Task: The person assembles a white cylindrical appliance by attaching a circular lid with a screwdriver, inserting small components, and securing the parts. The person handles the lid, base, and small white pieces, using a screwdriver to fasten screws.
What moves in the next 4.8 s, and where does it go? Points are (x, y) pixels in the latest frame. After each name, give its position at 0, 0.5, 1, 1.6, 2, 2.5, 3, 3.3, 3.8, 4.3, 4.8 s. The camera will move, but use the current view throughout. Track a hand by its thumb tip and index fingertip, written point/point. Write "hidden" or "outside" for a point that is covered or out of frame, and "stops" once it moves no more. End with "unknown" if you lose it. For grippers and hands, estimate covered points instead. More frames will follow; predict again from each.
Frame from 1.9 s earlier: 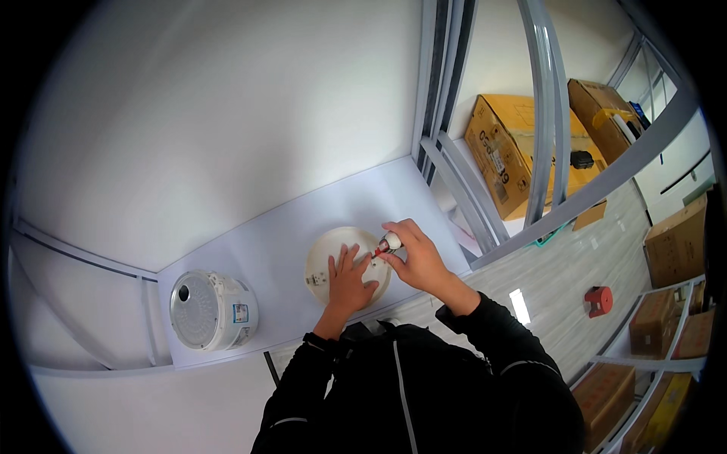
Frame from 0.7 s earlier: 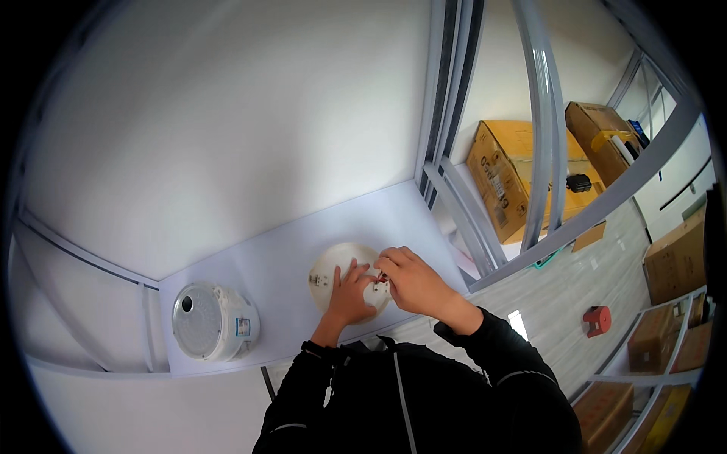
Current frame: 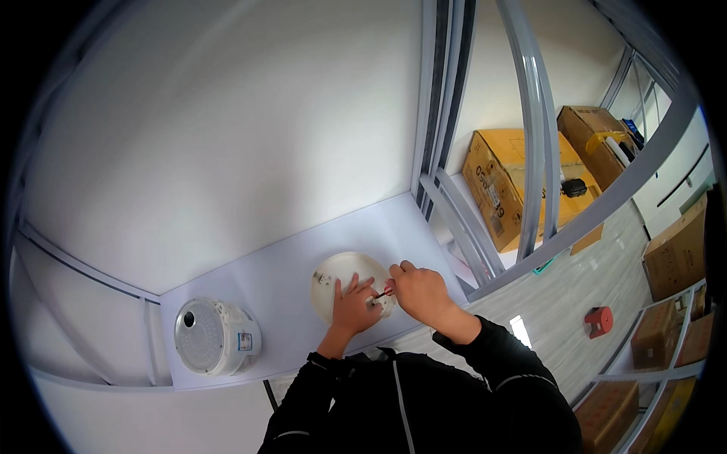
red and white screwdriver: (387, 291) (388, 288) (387, 287) (384, 290) (382, 289) (387, 283) (428, 262) (458, 278) (470, 290) (418, 291) (397, 300)
left hand: (379, 307)/(374, 299) (378, 303)/(375, 301) (377, 303)/(375, 300) (378, 304)/(377, 297) (377, 304)/(376, 299) (380, 298)/(379, 291) (397, 288)/(395, 283) (422, 293)/(421, 290) (423, 295)/(424, 286) (369, 307)/(368, 298) (376, 312)/(374, 302)
right hand: (395, 293)/(395, 279) (390, 293)/(387, 275) (388, 292)/(384, 267) (384, 293)/(384, 273) (381, 294)/(378, 274) (384, 289)/(385, 265) (427, 265)/(440, 243) (458, 280)/(471, 264) (469, 294)/(483, 277) (418, 297)/(426, 275) (391, 304)/(401, 286)

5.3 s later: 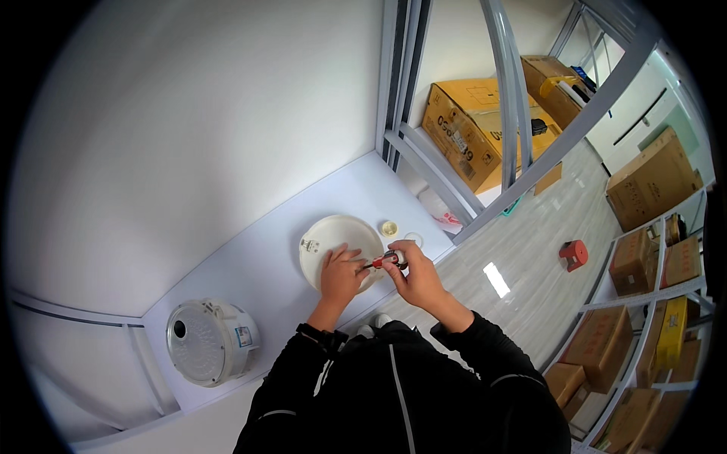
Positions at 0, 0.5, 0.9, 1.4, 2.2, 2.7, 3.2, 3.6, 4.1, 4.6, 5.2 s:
red and white screwdriver: (387, 260) (387, 262) (385, 262) (384, 262) (382, 263) (377, 267) (377, 271) (379, 263) (377, 262) (378, 259) (370, 264)
right hand: (384, 266)/(392, 246) (382, 267)/(393, 249) (381, 267)/(390, 250) (380, 268)/(388, 251) (381, 272)/(384, 254) (381, 276)/(374, 260) (381, 280)/(374, 265) (381, 273)/(381, 257) (383, 268)/(376, 251) (377, 270)/(382, 249) (375, 272)/(368, 258)

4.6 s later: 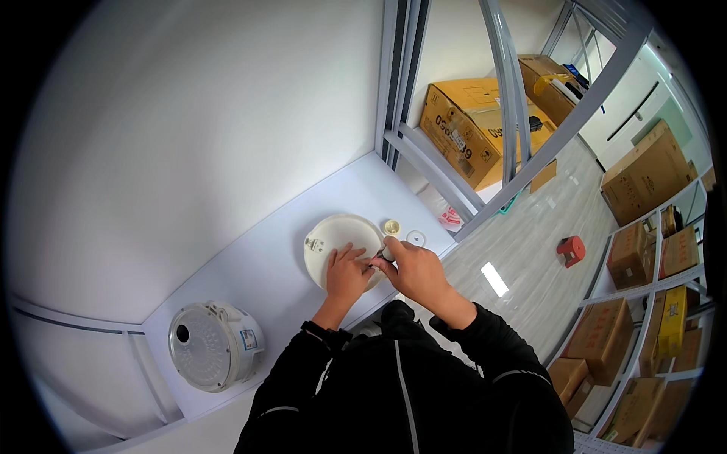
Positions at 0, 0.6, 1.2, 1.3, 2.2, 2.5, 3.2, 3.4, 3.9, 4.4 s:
red and white screwdriver: (383, 257) (376, 262) (372, 265) (376, 263) (377, 260) (374, 259) (379, 262) (379, 260) (381, 253) (410, 236)
right hand: (383, 267)/(387, 246) (381, 269)/(374, 255) (381, 275)/(376, 261) (374, 273)/(371, 260) (375, 276)/(373, 256) (377, 274)/(372, 256) (378, 268)/(378, 249) (372, 270)/(372, 248) (377, 266)/(375, 238) (406, 246)/(419, 221)

